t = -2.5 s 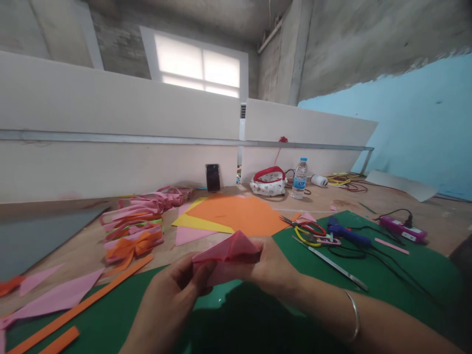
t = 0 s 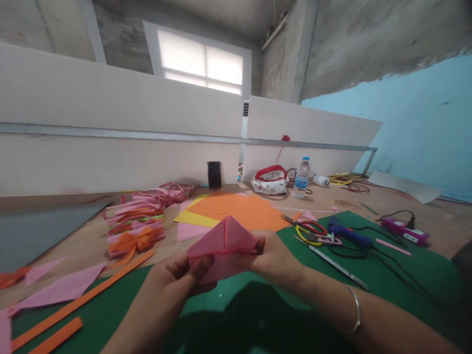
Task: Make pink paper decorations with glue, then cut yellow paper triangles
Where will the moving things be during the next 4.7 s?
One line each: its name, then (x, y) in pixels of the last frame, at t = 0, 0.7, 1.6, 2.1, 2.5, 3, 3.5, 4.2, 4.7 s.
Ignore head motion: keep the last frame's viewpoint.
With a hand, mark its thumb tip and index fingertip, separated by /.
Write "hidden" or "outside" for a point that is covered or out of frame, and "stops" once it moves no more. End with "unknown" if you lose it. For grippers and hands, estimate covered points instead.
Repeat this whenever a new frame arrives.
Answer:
folded pink paper: (223, 249) (226, 259) (220, 273) (222, 275) (222, 276) (220, 271) (219, 261) (222, 273) (226, 277)
left hand: (218, 252)/(221, 249) (220, 254)/(227, 252) (203, 271)/(206, 260) (218, 254)/(214, 234) (222, 264)/(226, 270) (211, 253)/(217, 246) (210, 252)/(214, 246) (216, 267)/(224, 262) (220, 262)/(219, 265)
right hand: (233, 268)/(227, 261) (232, 268)/(234, 269) (246, 260)/(228, 255) (236, 263)/(221, 249) (222, 271)/(218, 271) (232, 249)/(237, 261) (247, 230)/(231, 245) (237, 264)/(230, 269) (237, 264)/(225, 258)

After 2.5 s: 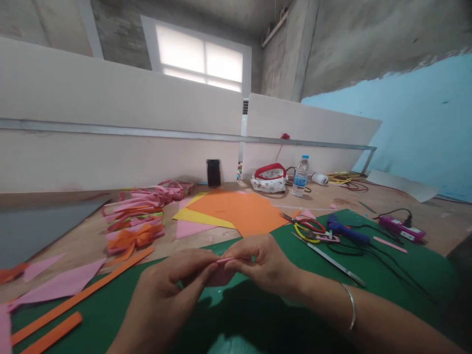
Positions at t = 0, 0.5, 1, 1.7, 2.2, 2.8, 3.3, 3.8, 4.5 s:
folded pink paper: (221, 272) (219, 268) (218, 257) (221, 270) (225, 273) (223, 275) (223, 276) (224, 270) (228, 273)
left hand: (221, 260)/(225, 266) (210, 249)/(217, 243) (209, 249)/(213, 243) (215, 263)/(223, 259) (219, 259)/(218, 262) (210, 255)/(214, 250) unknown
right hand: (221, 268)/(217, 267) (231, 245)/(235, 257) (246, 227)/(230, 242) (236, 261)/(229, 265) (236, 260)/(224, 255) (241, 254)/(227, 247) (250, 257)/(227, 256) (237, 248)/(226, 246) (233, 254)/(234, 262)

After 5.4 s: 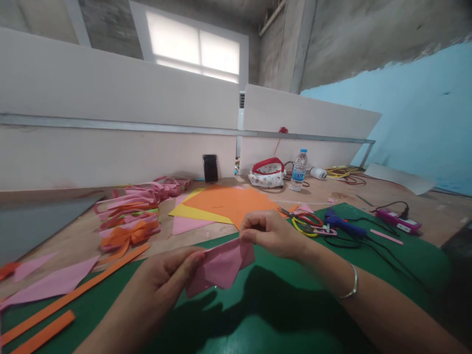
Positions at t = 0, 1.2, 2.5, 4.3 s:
folded pink paper: (222, 265) (215, 247) (214, 256) (209, 297)
blue hot glue gun: (344, 225) (344, 225) (344, 225) (341, 210)
left hand: (213, 257)/(204, 285) (211, 258)/(216, 247) (212, 264)/(211, 245) (189, 270)/(209, 233)
right hand: (240, 238)/(243, 242) (234, 238)/(223, 237) (232, 249)/(244, 257) (337, 217)/(331, 206)

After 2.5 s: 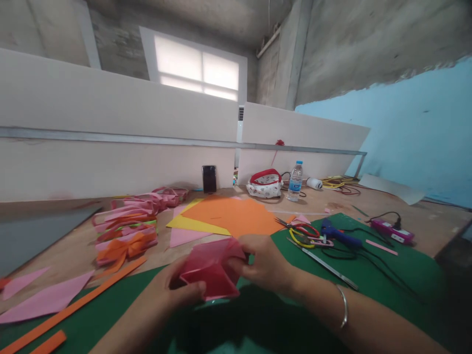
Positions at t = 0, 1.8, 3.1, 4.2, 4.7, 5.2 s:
folded pink paper: (214, 267) (208, 311) (208, 308) (224, 301) (214, 295) (208, 294)
blue hot glue gun: (341, 235) (337, 221) (243, 288) (252, 243) (265, 273) (259, 289)
left hand: (212, 276)/(210, 256) (189, 283)/(208, 244) (191, 284)/(206, 243) (207, 279)/(207, 241) (211, 268)/(200, 248) (211, 269)/(200, 246)
right hand: (232, 260)/(243, 269) (333, 227)/(327, 217) (265, 317)/(267, 308) (236, 272)/(240, 265) (252, 303)/(266, 290) (252, 322)/(269, 303)

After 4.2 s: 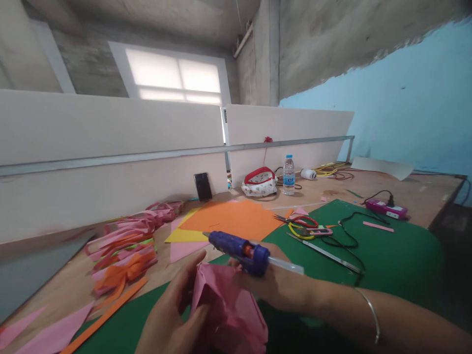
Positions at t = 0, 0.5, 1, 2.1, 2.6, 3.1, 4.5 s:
folded pink paper: (227, 310) (216, 306) (209, 307) (217, 307) (224, 308) (226, 313) (217, 309)
blue hot glue gun: (240, 251) (257, 277) (254, 294) (223, 260) (232, 257) (232, 262) (228, 261)
left hand: (208, 291)/(204, 252) (208, 280)/(197, 260) (208, 281)/(196, 259) (210, 288)/(209, 266) unknown
right hand: (235, 279)/(239, 271) (253, 308)/(267, 292) (256, 326)/(271, 304) (224, 279)/(215, 271) (232, 277)/(226, 273) (230, 280)/(221, 274) (219, 291)/(218, 275)

